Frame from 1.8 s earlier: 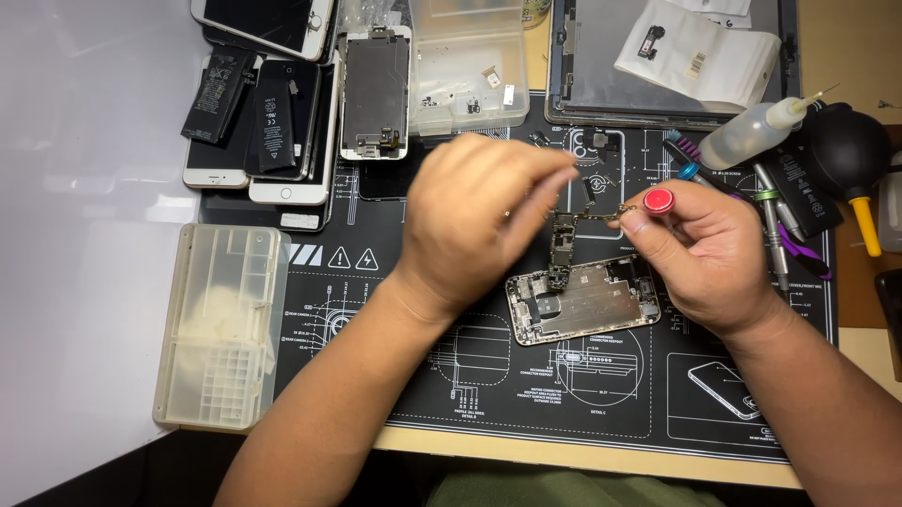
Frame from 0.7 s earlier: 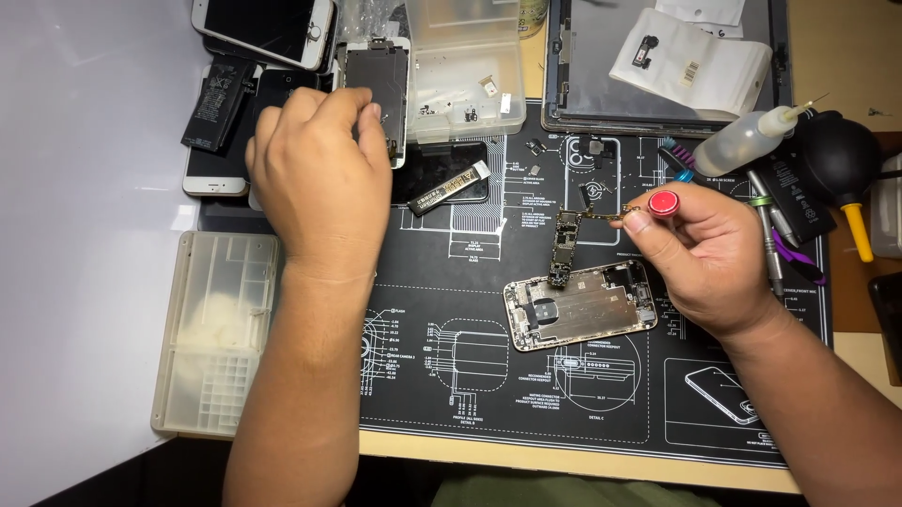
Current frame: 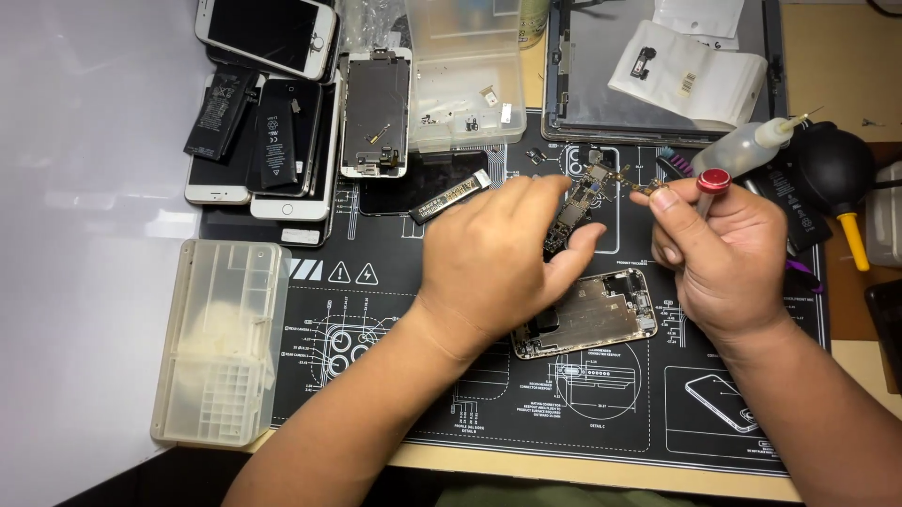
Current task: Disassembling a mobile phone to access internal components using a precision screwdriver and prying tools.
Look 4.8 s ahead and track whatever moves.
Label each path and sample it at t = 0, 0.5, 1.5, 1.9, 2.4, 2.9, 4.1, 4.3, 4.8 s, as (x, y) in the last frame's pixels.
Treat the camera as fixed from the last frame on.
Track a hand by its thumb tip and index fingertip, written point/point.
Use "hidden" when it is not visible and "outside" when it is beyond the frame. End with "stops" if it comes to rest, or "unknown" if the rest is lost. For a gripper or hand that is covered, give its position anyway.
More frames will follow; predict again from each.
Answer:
red-capped precision screwdriver: (708, 196) (692, 205) (671, 204) (675, 201) (677, 201) (676, 201) (676, 201) (669, 208) (603, 280)
phone logic board: (572, 215) (573, 203) (496, 73) (482, 92) stops
white phone display assembly: (376, 113) (376, 113) (376, 113) (376, 113) (376, 113) (376, 113) (376, 113) (376, 113) (390, 86)
left hand: (596, 222)/(560, 189) (575, 216)/(560, 190) (490, 97)/(471, 104) (420, 64)/(415, 72) (358, 142)/(364, 146) (355, 143)/(363, 162) (448, 52)/(448, 49) (386, 82)/(334, 96) (447, 143)/(352, 120)
right hand: (661, 192)/(657, 212) (644, 200)/(640, 219) (639, 204)/(619, 203) (642, 201)/(620, 201) (643, 201)/(622, 197) (643, 201)/(621, 201) (645, 198)/(623, 195) (632, 209)/(619, 201) (605, 364)/(624, 306)

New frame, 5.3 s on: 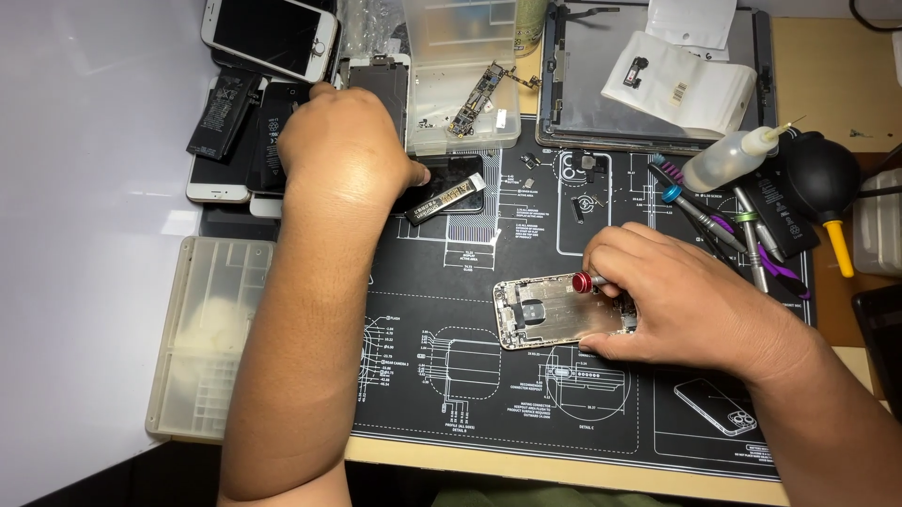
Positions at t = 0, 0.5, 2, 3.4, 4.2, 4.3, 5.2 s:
red-capped precision screwdriver: (596, 282) (596, 280) (738, 222) (785, 228) (643, 219) (645, 220) (644, 212)
white phone display assembly: (381, 87) (386, 89) (586, 234) (603, 161) (523, 155) (524, 158) (529, 165)
left hand: (435, 184)/(355, 114) (431, 155)/(346, 95) (517, 304)/(603, 166) (604, 164)/(609, 116) (556, 155)/(551, 119) (557, 166)/(555, 133) (560, 172)/(556, 139)
right hand: (587, 344)/(617, 303) (587, 345)/(617, 302) (726, 228)/(721, 246) (789, 227)/(809, 219) (642, 224)/(638, 204) (647, 226)/(641, 204) (643, 210)/(639, 192)

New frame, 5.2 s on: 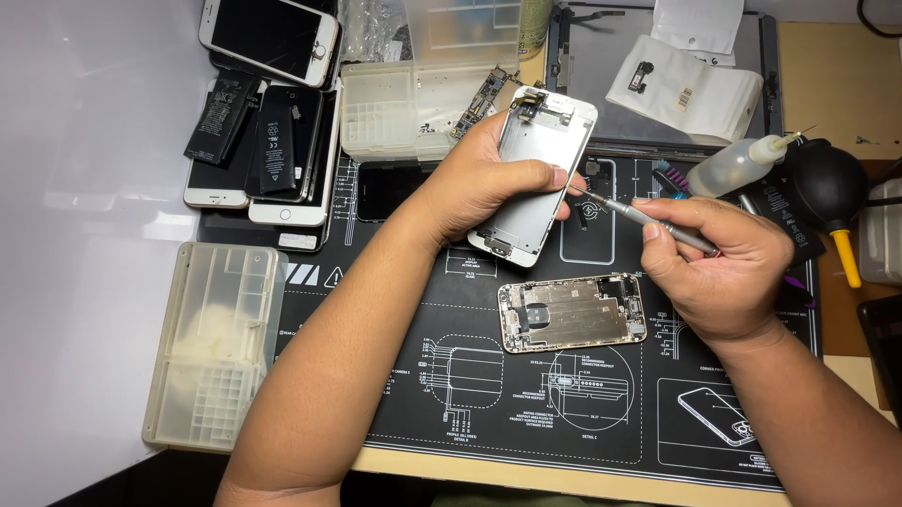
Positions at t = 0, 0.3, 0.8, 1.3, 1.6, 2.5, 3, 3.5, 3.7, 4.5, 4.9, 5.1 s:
red-capped precision screwdriver: (648, 221) (647, 220) (648, 221) (640, 212) (659, 214) (646, 230) (656, 214) (673, 216) (666, 215) (665, 213) (670, 207) (676, 203)
white phone display assembly: (533, 176) (534, 178) (531, 178) (537, 179) (543, 179) (531, 199) (545, 183) (550, 183) (548, 180) (544, 175) (539, 167) (542, 164)
left hand: (564, 181)/(560, 146) (565, 182)/(561, 149) (564, 182)/(563, 148) (572, 182)/(570, 158) (574, 176)/(576, 150) (553, 198)/(558, 177) (572, 179)/(575, 158) (570, 182)/(577, 160) (572, 181)/(576, 159) (573, 170)/(568, 144) (564, 156)/(557, 117) (539, 157)/(523, 101)
right hand: (648, 219)/(643, 200) (646, 220)/(642, 202) (644, 220)/(641, 201) (648, 208)/(633, 201) (638, 223)/(640, 203) (631, 232)/(631, 209) (655, 208)/(642, 199) (654, 219)/(659, 186) (663, 206)/(653, 184) (649, 224)/(646, 190) (651, 220)/(658, 200) (664, 208)/(663, 190)

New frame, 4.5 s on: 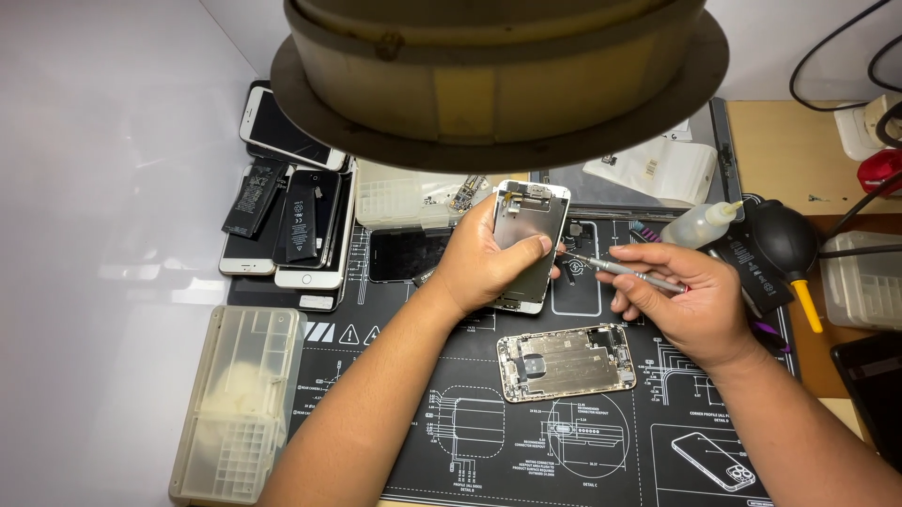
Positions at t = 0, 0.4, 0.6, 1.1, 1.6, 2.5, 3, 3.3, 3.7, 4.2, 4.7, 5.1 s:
red-capped precision screwdriver: (631, 273) (635, 268) (640, 265) (634, 265) (653, 252) (693, 254) (715, 252) (719, 260) (744, 264) stops
white phone display assembly: (526, 245) (521, 239) (524, 236) (556, 245) (556, 241) (604, 246) (619, 244) (620, 247) (642, 249) stops
left hand: (548, 241)/(544, 219) (540, 230)/(534, 198) (521, 230)/(505, 187) (561, 240)/(567, 227) (554, 219)/(555, 215) (602, 246)/(597, 247) (414, 163)/(412, 176) (379, 169)/(381, 179) (496, 242)/(495, 245) (524, 267)/(517, 269) (552, 280)/(542, 281) (555, 283)/(538, 272)
right hand: (618, 283)/(615, 254) (621, 279)/(624, 263) (630, 270)/(628, 254) (627, 271)/(625, 255) (644, 260)/(648, 234) (615, 276)/(666, 280) (634, 258)/(678, 280) (639, 260)/(677, 284) (664, 257)/(695, 284) stops

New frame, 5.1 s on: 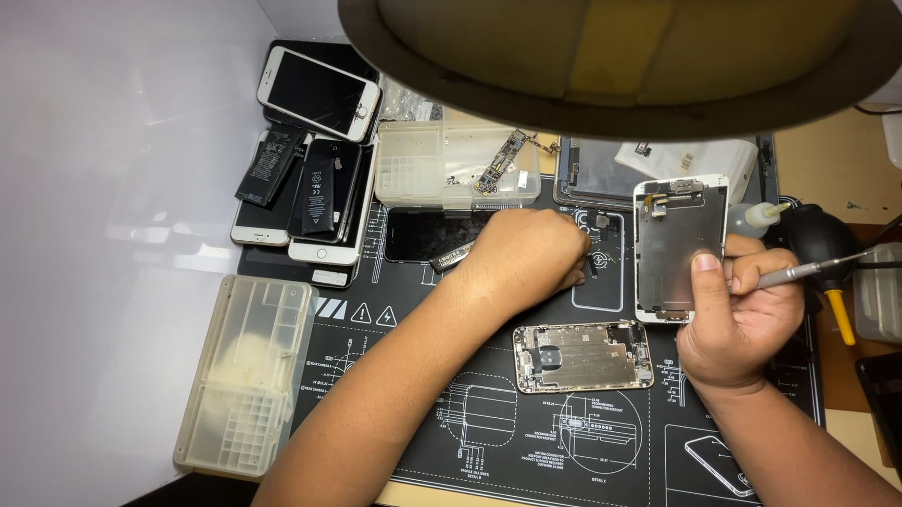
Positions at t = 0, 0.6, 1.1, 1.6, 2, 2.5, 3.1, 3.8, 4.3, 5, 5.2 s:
red-capped precision screwdriver: (792, 273) (791, 271) (787, 270) (780, 268) (781, 271) (746, 261) (650, 278) (647, 274) (637, 276) stops
white phone display assembly: (679, 248) (679, 248) (676, 248) (672, 250) (666, 255) (611, 202) (560, 210) (559, 203) stops
left hand: (578, 275)/(561, 263) (471, 151)/(459, 178) (448, 190)/(445, 198) (446, 194)/(450, 199) (508, 137)/(518, 143) (604, 188)/(621, 164) (594, 215)/(589, 185) (578, 235)/(588, 167) stops
right hand: (705, 257)/(734, 289) (705, 257)/(734, 288) (702, 257)/(730, 286) (698, 255)/(727, 285) (689, 269)/(728, 286) (676, 272)/(699, 278) (639, 282)/(644, 259) (636, 274)/(639, 253) (634, 278)/(625, 259) (623, 284)/(629, 269) (641, 270)/(635, 247)

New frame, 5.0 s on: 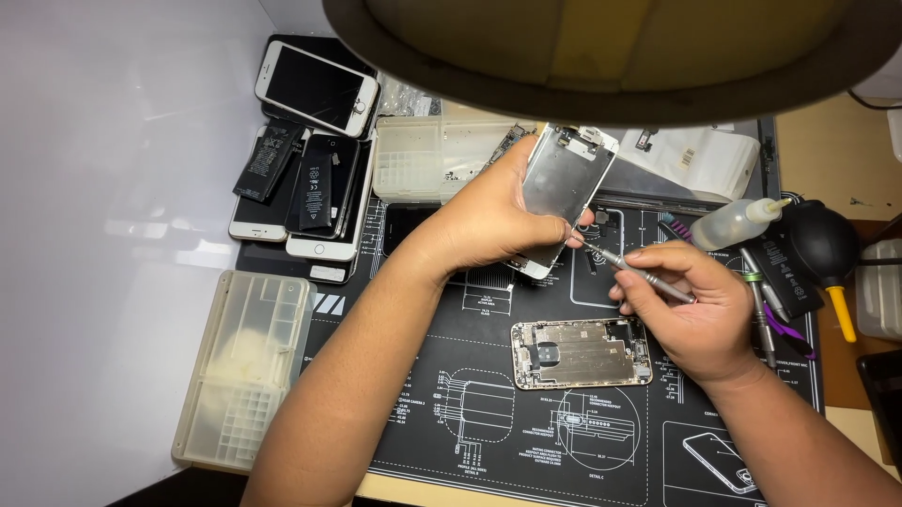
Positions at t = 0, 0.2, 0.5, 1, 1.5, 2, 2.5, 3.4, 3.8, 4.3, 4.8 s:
red-capped precision screwdriver: (638, 272) (633, 268) (631, 266) (645, 270) (643, 270) (657, 261) (655, 258) (673, 272) (697, 266) stops
white phone display assembly: (560, 197) (562, 197) (561, 197) (560, 194) (558, 194) (560, 198) (579, 208) (629, 236) stops
left hand: (576, 237)/(581, 164) (581, 235)/(586, 161) (576, 233)/(583, 160) (573, 229)/(580, 163) (573, 225)/(579, 150) (554, 207)/(540, 136) (603, 218)/(601, 203) (628, 230)/(623, 236) (429, 175)/(454, 184) (429, 182)/(448, 186) (420, 171)/(444, 181)
right hand: (622, 280)/(629, 265) (640, 266)/(635, 243) (642, 265)/(636, 238) (628, 273)/(643, 245) (621, 280)/(632, 255) (647, 267)/(651, 249) (652, 260)/(649, 246) (635, 272)/(644, 293) (657, 262)/(656, 287) stops

